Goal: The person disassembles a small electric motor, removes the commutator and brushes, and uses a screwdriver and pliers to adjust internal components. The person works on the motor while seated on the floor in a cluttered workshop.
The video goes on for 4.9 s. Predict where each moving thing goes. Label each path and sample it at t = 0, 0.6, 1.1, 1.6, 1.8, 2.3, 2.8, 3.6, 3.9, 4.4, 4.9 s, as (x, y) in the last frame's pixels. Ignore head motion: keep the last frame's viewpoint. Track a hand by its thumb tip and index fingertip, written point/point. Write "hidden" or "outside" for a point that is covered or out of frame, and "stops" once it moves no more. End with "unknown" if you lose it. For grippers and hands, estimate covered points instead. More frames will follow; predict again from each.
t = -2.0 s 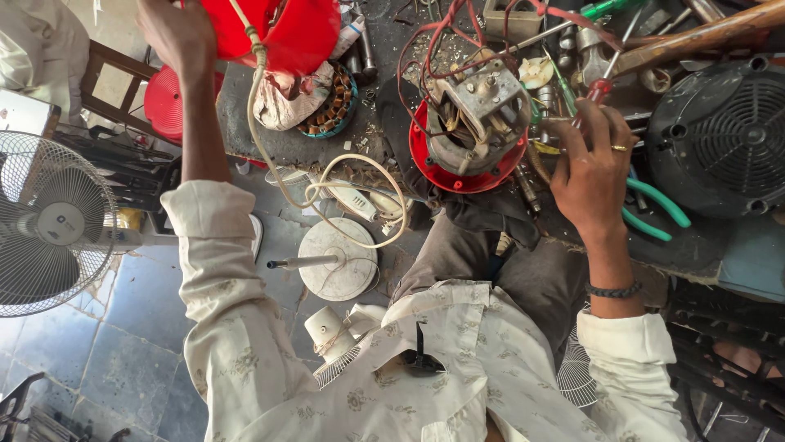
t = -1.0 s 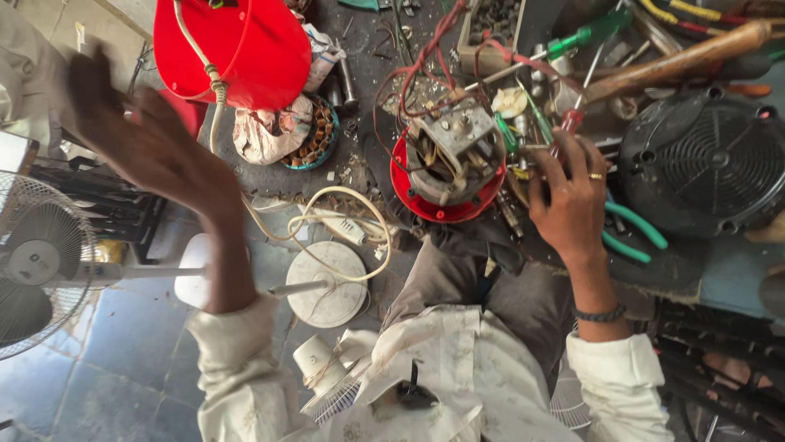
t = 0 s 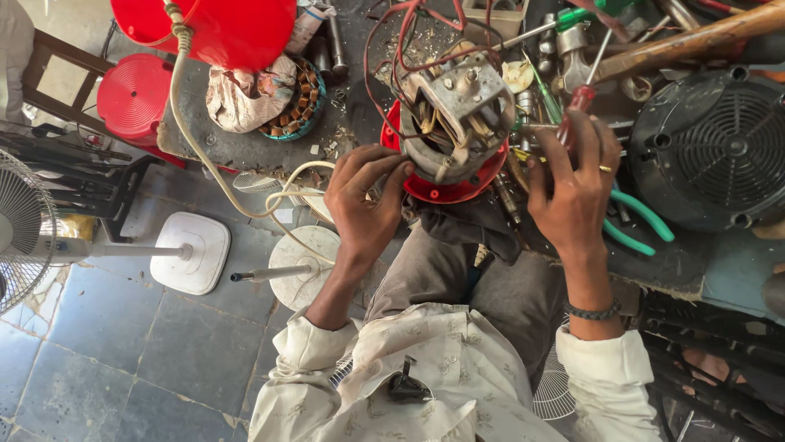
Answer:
left hand: (406, 167)/(400, 158) (391, 157)/(383, 147) (400, 162)/(396, 149) (401, 85)/(414, 70) (402, 87)/(416, 73) (409, 81)/(414, 71) (409, 72)/(403, 67) (392, 139)/(394, 121) (398, 142)/(395, 116) (407, 210)/(407, 173) (409, 229)/(426, 203)
right hand: (536, 161)/(538, 134) (474, 182)/(487, 174) (486, 169)/(493, 159) (510, 88)/(505, 74) (498, 94)/(492, 81) (517, 99)/(497, 86) (504, 96)/(496, 94) (516, 81)/(516, 72) (542, 99)/(539, 89) (466, 218)/(456, 198) (416, 238)/(402, 220)

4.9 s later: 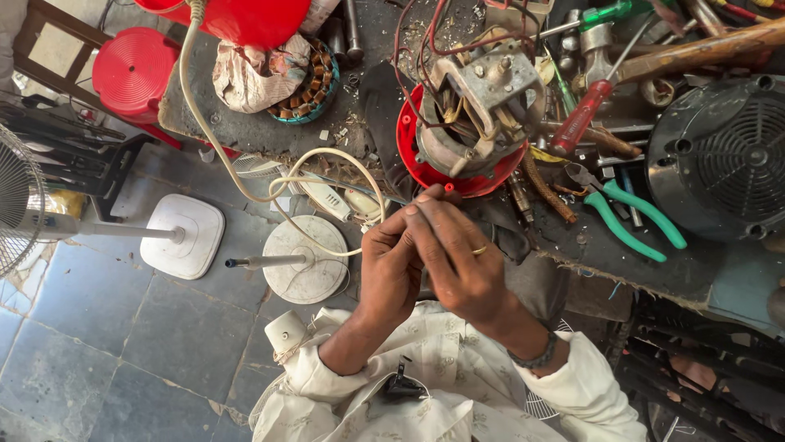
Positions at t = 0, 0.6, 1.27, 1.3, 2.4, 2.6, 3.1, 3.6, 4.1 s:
small metal electric motor: (478, 108) (478, 108) (478, 108) (478, 108) (453, 60) (455, 60) (420, 58) (439, 107) (460, 110)
red plastic motor housing: (461, 153) (461, 153) (461, 153) (461, 153) (461, 153) (455, 136) (607, 67) (623, 56) (619, 59)
black rubber ring cap: hidden hidden hidden hidden hidden hidden (451, 96) (474, 145) (494, 149)
left hand: (418, 219)/(435, 195) (411, 209)/(415, 185) (397, 152)/(394, 127) (398, 150)/(396, 124) (482, 105)/(364, 11) (429, 30)/outside (348, 9)/outside (409, 92)/(414, 102) (447, 155)/(386, 93)
right hand: (425, 228)/(414, 209) (421, 246)/(418, 209) (494, 222)/(520, 192) (509, 218)/(538, 187) (470, 199)/(498, 159) (466, 186)/(489, 157) (585, 143)/(625, 123) (618, 114)/(650, 87) (617, 116)/(641, 75)

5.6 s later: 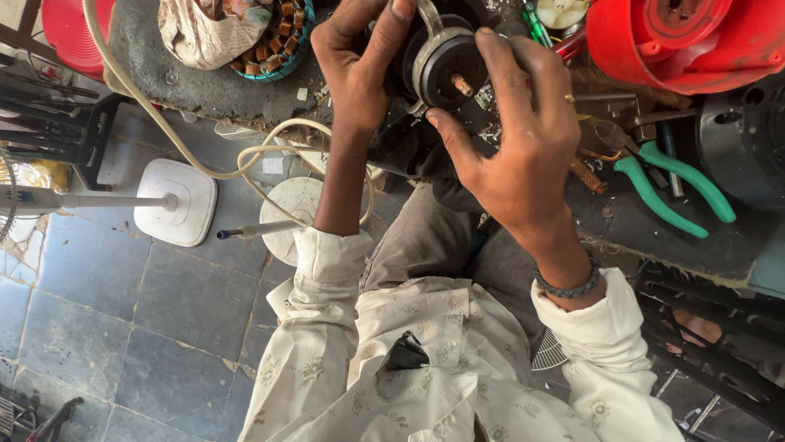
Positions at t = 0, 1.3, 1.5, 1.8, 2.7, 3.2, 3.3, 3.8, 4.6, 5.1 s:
small metal electric motor: (439, 52) (438, 55) (440, 57) (441, 59) (444, 65) (457, 78) (460, 78) (468, 85) stops
black rubber ring cap: (454, 74) (454, 72) (454, 77) (456, 80) (459, 87) (479, 113) (482, 113) (492, 122) stops
left hand: (400, 12)/outside (392, 14)/(403, 8) (394, 15)/(403, 12) (396, 18)/(405, 11) (404, 27)/(409, 11) (434, 46)/(434, 23) (440, 49)/(440, 23) (457, 63)/(457, 36) (458, 73)/(461, 46) (461, 74)/(462, 47)
right hand: (434, 113)/(488, 44) (441, 112)/(474, 70) (436, 130)/(455, 111) (432, 124)/(450, 98) (444, 123)/(453, 106) (441, 129)/(493, 75) (443, 129)/(495, 72) (458, 146)/(516, 95) (456, 146)/(517, 111) (455, 150)/(521, 117)

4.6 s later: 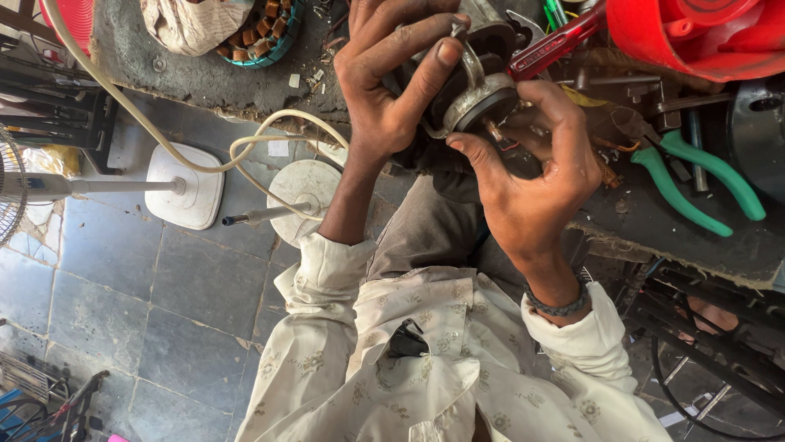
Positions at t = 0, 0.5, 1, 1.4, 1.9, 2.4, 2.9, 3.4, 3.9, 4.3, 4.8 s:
black rubber ring cap: (488, 112) (489, 114) (490, 115) (489, 117) (488, 127) (489, 123) (487, 122) (487, 129) (484, 132) (485, 135) (496, 128)
right hand: (453, 134)/(517, 95) (451, 138)/(521, 101) (455, 139)/(524, 105) (453, 139)/(515, 103) (452, 142)/(515, 116) (446, 149)/(508, 103) (453, 143)/(506, 101) (454, 147)/(496, 125) (457, 147)/(498, 126) (455, 146)/(498, 131) (453, 151)/(473, 123)

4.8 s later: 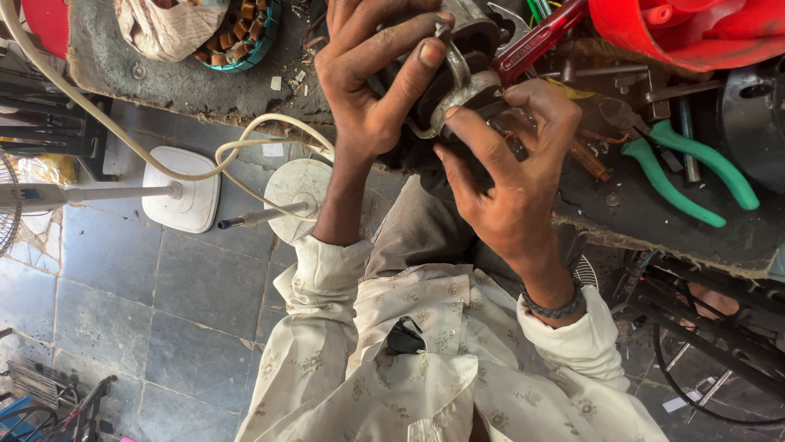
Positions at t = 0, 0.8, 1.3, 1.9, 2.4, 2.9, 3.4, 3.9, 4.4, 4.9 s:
small metal electric motor: (450, 64) (450, 66) (440, 60) (424, 36) (435, 38) (433, 44) (434, 41) (427, 48) (429, 53) (428, 55)
black rubber ring cap: (481, 123) (476, 134) (505, 147) (584, 90) (675, 25) stops
small green-handled screwdriver: (537, 9) (537, 9) (537, 9) (537, 9) (537, 9) (537, 9) (537, 9) (537, 9) outside outside
left hand: (438, 52)/(440, 21) (441, 54)/(440, 22) (431, 52)/(435, 21) outside outside (390, 6)/outside (388, 5)/outside (413, 55)/(418, 20) (428, 74)/(430, 46) (425, 72)/(428, 49)
right hand: (438, 147)/(455, 118) (446, 145)/(471, 142) (467, 152)/(508, 140) outside (481, 102)/(499, 81) (461, 93)/(472, 76) (457, 94)/(470, 77) (547, 65)/(542, 28) (503, 5)/(508, 3) (515, 10)/(515, 10)

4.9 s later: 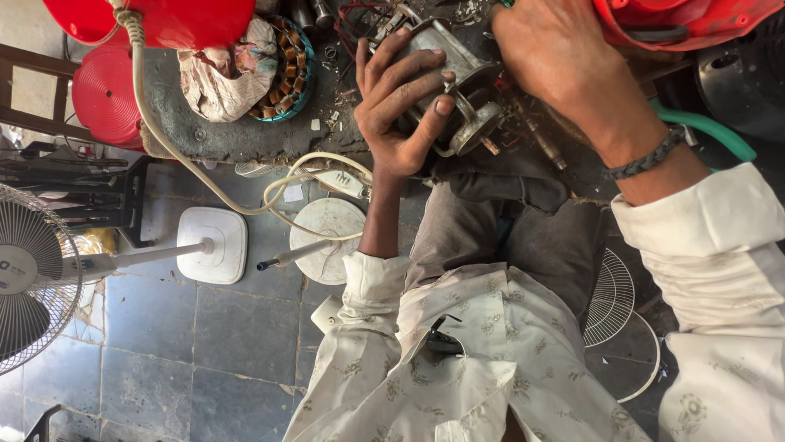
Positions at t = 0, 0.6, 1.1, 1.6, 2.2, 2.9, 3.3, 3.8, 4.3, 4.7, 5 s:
small metal electric motor: (448, 86) (448, 89) (443, 90) (453, 84) (455, 78) (461, 67) (467, 71) (470, 68) (466, 64) (459, 61) (447, 56)
small green-handled screwdriver: (505, 4) (489, 6) (472, 8) (516, 150) (549, 154) (541, 116) (541, 118) (541, 113) (526, 129) (523, 123) (523, 109)
left hand: (447, 100)/(447, 81) (449, 102)/(447, 82) (445, 104)/(445, 77) (449, 103)/(446, 80) (450, 88)/(447, 65) (463, 68)/(461, 49) (464, 72)/(462, 53) (469, 74)/(465, 56) (469, 67)/(467, 47) (459, 63)/(457, 42) (408, 35)/(405, 15)
right hand: (514, 39)/(514, 39) (500, 21)/(501, 16) (457, 12)/outside (523, 162)/(517, 132) (531, 153)/(524, 122) (539, 133)/(537, 112) (544, 128)/(542, 111) (549, 131)/(545, 113) (536, 138)/(531, 118) (537, 138)/(531, 117) (527, 129)/(521, 106)

